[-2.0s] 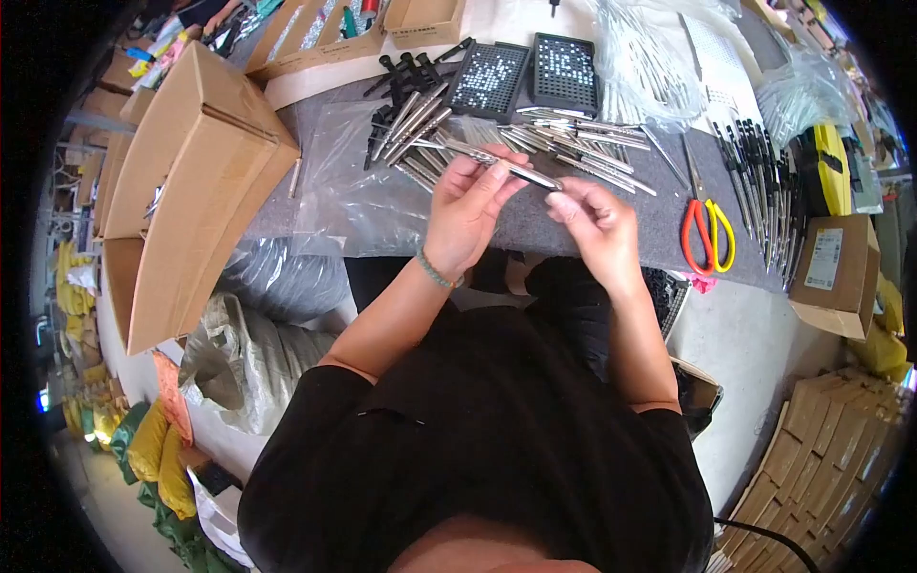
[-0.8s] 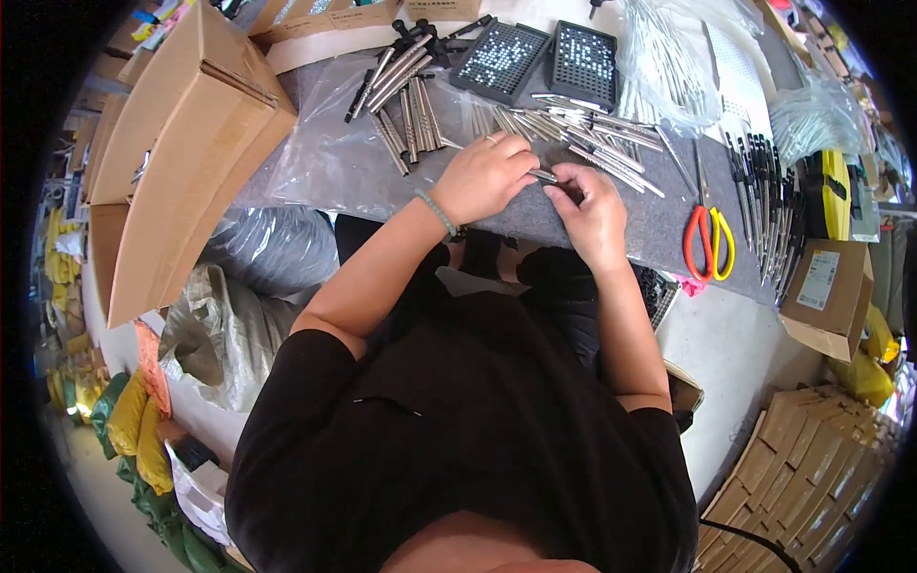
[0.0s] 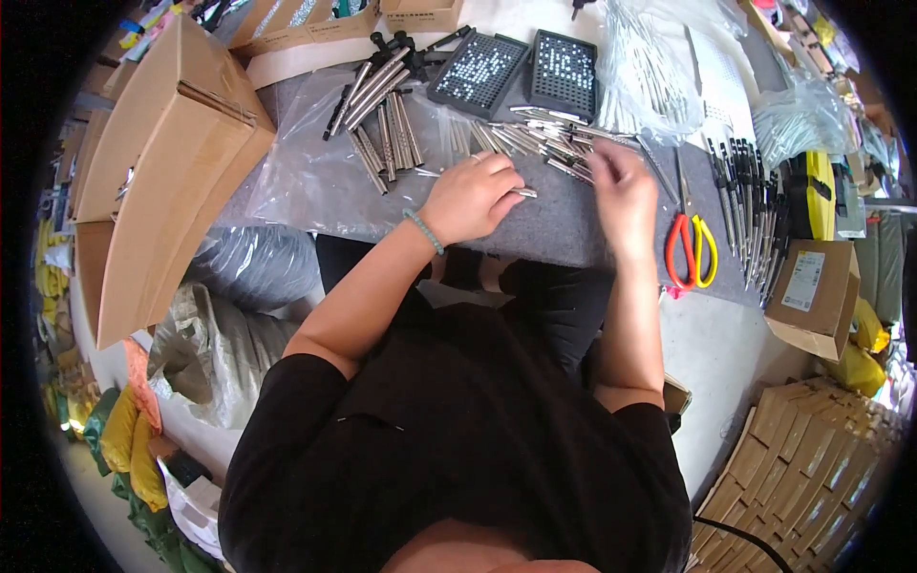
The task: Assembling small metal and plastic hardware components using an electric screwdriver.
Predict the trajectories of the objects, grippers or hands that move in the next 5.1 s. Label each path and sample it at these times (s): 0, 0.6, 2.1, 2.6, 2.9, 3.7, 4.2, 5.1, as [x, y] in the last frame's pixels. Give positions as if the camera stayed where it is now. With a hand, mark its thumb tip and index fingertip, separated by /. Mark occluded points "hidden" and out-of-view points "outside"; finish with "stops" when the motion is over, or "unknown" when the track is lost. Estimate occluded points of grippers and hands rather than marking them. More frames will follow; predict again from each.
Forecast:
blue electric screwdriver: [579, 6] [579, 6] [579, 6] [579, 6] outside outside outside [488, 39]
left hand: [517, 201]/[518, 188] [515, 203]/[539, 195] [522, 198]/[531, 179] [513, 207]/[536, 195] stops
right hand: [592, 160]/[596, 144] [527, 103]/[530, 105] [554, 206]/[557, 191] [602, 78]/[636, 51] unknown

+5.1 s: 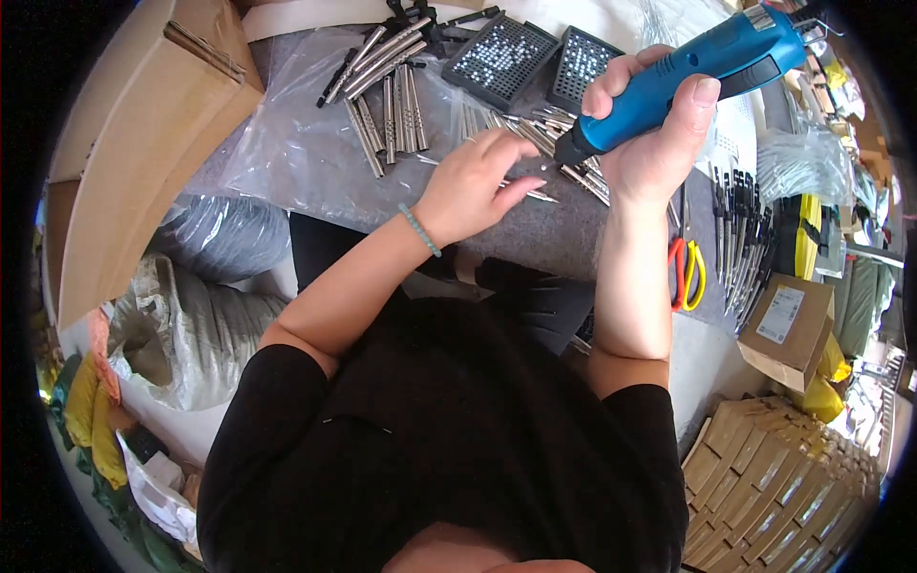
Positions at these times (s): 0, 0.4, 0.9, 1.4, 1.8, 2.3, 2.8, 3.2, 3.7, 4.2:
blue electric screwdriver: [685, 79] [702, 92] [689, 89] [697, 93] [697, 97] [704, 99] [708, 101] [705, 106] [702, 111] [680, 122]
left hand: [532, 185]/[529, 156] [529, 181]/[528, 166] [531, 180]/[524, 168] [525, 178]/[527, 165] [532, 181]/[532, 168] [537, 182]/[536, 158] [539, 182]/[533, 172] [542, 180]/[541, 169] [522, 189]/[528, 167] [529, 198]/[541, 188]
right hand: [714, 92]/[634, 51] [734, 108]/[650, 62] [733, 121]/[633, 55] [743, 123]/[644, 55] [742, 131]/[643, 57] [749, 134]/[652, 61] [755, 136]/[656, 64] unknown

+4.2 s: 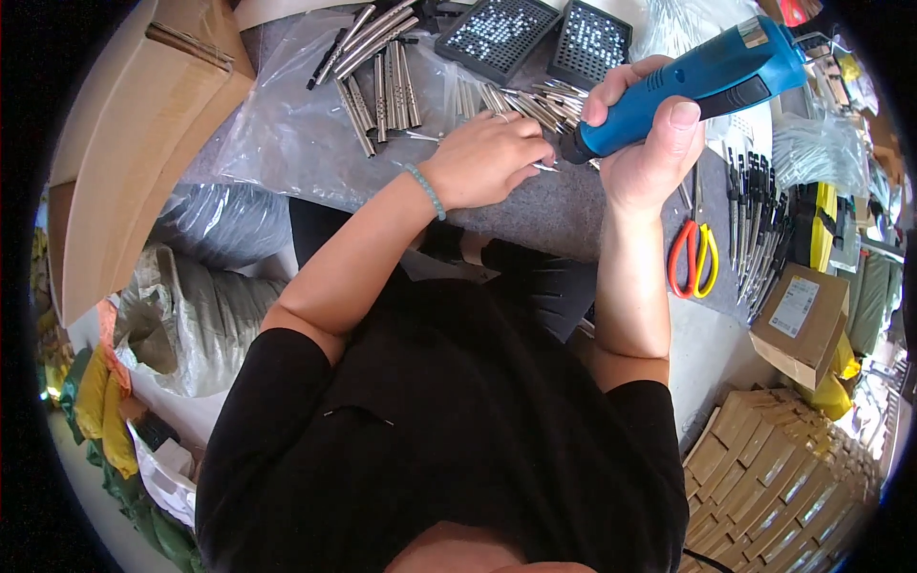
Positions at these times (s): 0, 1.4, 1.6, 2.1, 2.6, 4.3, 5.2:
blue electric screwdriver: [689, 89] [663, 89] [671, 88] [752, 38] [701, 7] [668, 70] [677, 76]
metal tube with inner rod: [534, 165] [533, 166] [538, 163] [533, 167] [536, 165] [533, 145] [532, 144]
left hand: [531, 175]/[543, 164] [528, 175]/[534, 159] [531, 172]/[541, 155] [529, 179]/[542, 168] [524, 182]/[540, 171] [526, 158]/[533, 141] [536, 157]/[533, 144]
right hand: [690, 113]/[627, 62] [640, 130]/[585, 85] [648, 141]/[582, 90] [749, 24]/[719, 16] outside [664, 85]/[609, 50] [690, 96]/[616, 51]

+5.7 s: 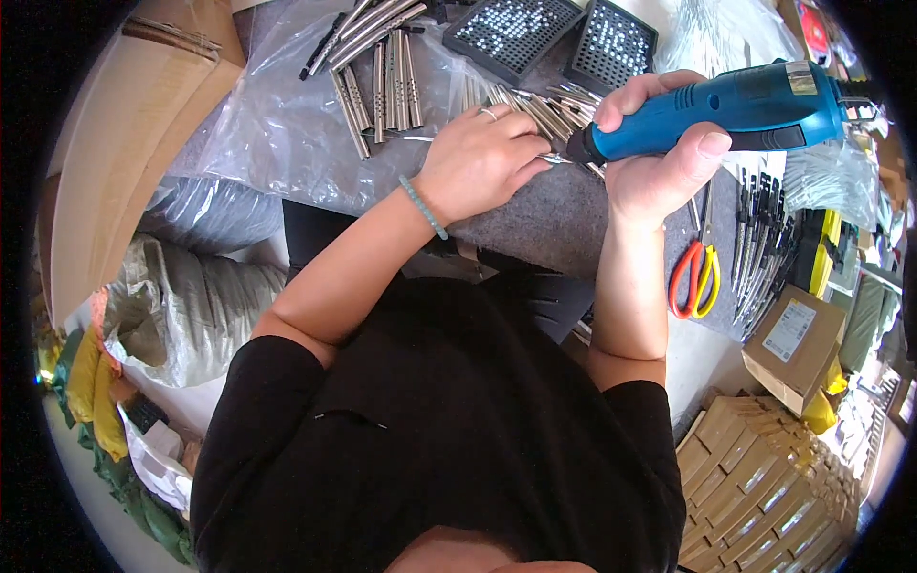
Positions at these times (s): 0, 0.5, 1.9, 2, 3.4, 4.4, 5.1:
blue electric screwdriver: [718, 112] [711, 116] hidden hidden [741, 16] stops
metal tube with inner rod: [545, 159] [546, 161] [505, 168] [505, 168] [545, 197] [535, 204] [547, 199]
long black plastic fitting: [321, 46] [321, 46] [321, 46] [321, 46] [510, 134] [439, 99] [487, 116]
left hand: [542, 171]/[543, 151] [540, 172]/[540, 157] [489, 137]/[490, 123] [458, 118]/[460, 107] [456, 125]/[486, 130] [423, 118]/[458, 106] [496, 137]/[509, 129]
right hand: [709, 134]/[660, 76] [696, 156]/[632, 77] unknown

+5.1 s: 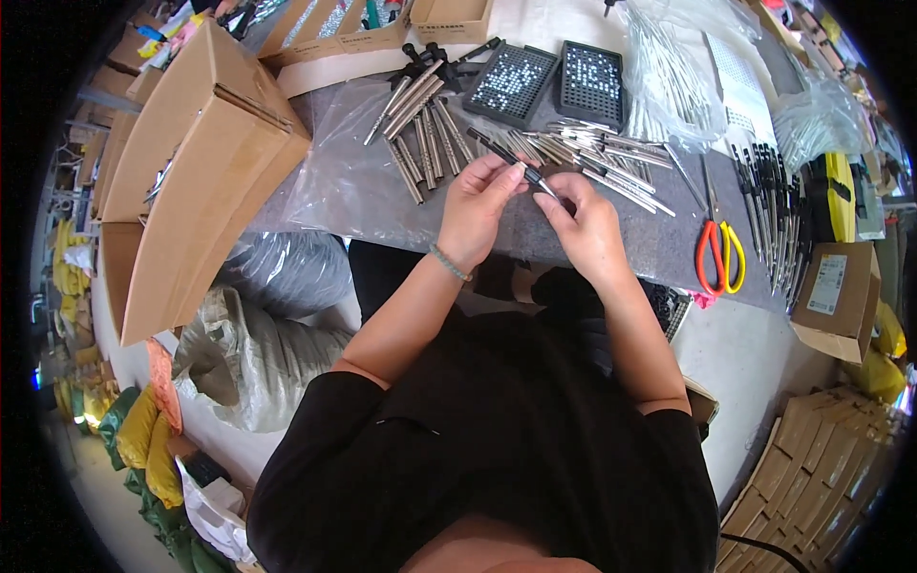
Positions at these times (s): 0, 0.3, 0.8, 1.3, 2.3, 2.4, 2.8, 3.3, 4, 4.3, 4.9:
metal tube with inner rod: [562, 205] [565, 207] [555, 203] [561, 235] [532, 193] [530, 193] [536, 196] [530, 190] [770, 201] hidden hidden
long black plastic fitting: [506, 156] [509, 155] [505, 155] [501, 155] [491, 150] [490, 151] [491, 152] [488, 149] [756, 167] hidden hidden
left hand: [515, 170]/[524, 162] [520, 166]/[535, 161] [510, 170]/[542, 170] [509, 178]/[535, 174] [504, 173]/[530, 163] [503, 172]/[528, 162] [501, 173]/[524, 164] [501, 172]/[526, 166] [536, 195]/[553, 191] [555, 223]/[556, 206] [561, 241]/[562, 222]
right hand: [541, 199]/[554, 174] [546, 200]/[550, 184] [537, 197]/[530, 190] [537, 192]/[520, 210] [521, 193]/[530, 178] [518, 193]/[530, 176] [518, 201]/[531, 194] [521, 194]/[534, 190] [765, 216]/[784, 199] [688, 120]/[690, 103] [696, 79]/[697, 78]

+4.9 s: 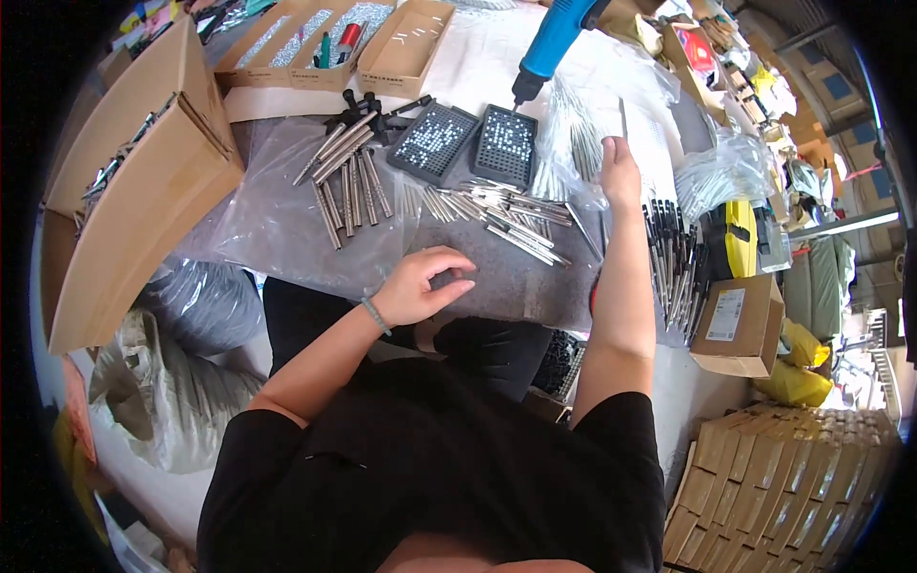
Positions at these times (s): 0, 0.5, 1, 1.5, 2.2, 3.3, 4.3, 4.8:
pair of thin metal strips: [623, 122] [506, 221] [470, 233] [571, 210] [470, 241] [466, 245] [472, 248] hidden
silver metal tube: hidden hidden hidden [515, 189] [408, 194] [415, 195] [432, 211] [435, 226]
left hand: [469, 288]/[470, 271] [498, 231]/[515, 233] [462, 222]/[480, 227] [505, 203]/[509, 199] [418, 212]/[431, 210] [424, 214]/[438, 215] [449, 237]/[463, 228] [465, 248]/[465, 233]
right hand: [608, 144]/[610, 142] [522, 249]/[514, 246] [487, 257]/[485, 253] [569, 242]/[566, 238] [494, 273]/[497, 265] [490, 276]/[489, 269] [484, 260]/[485, 252] [472, 263]/[487, 226]

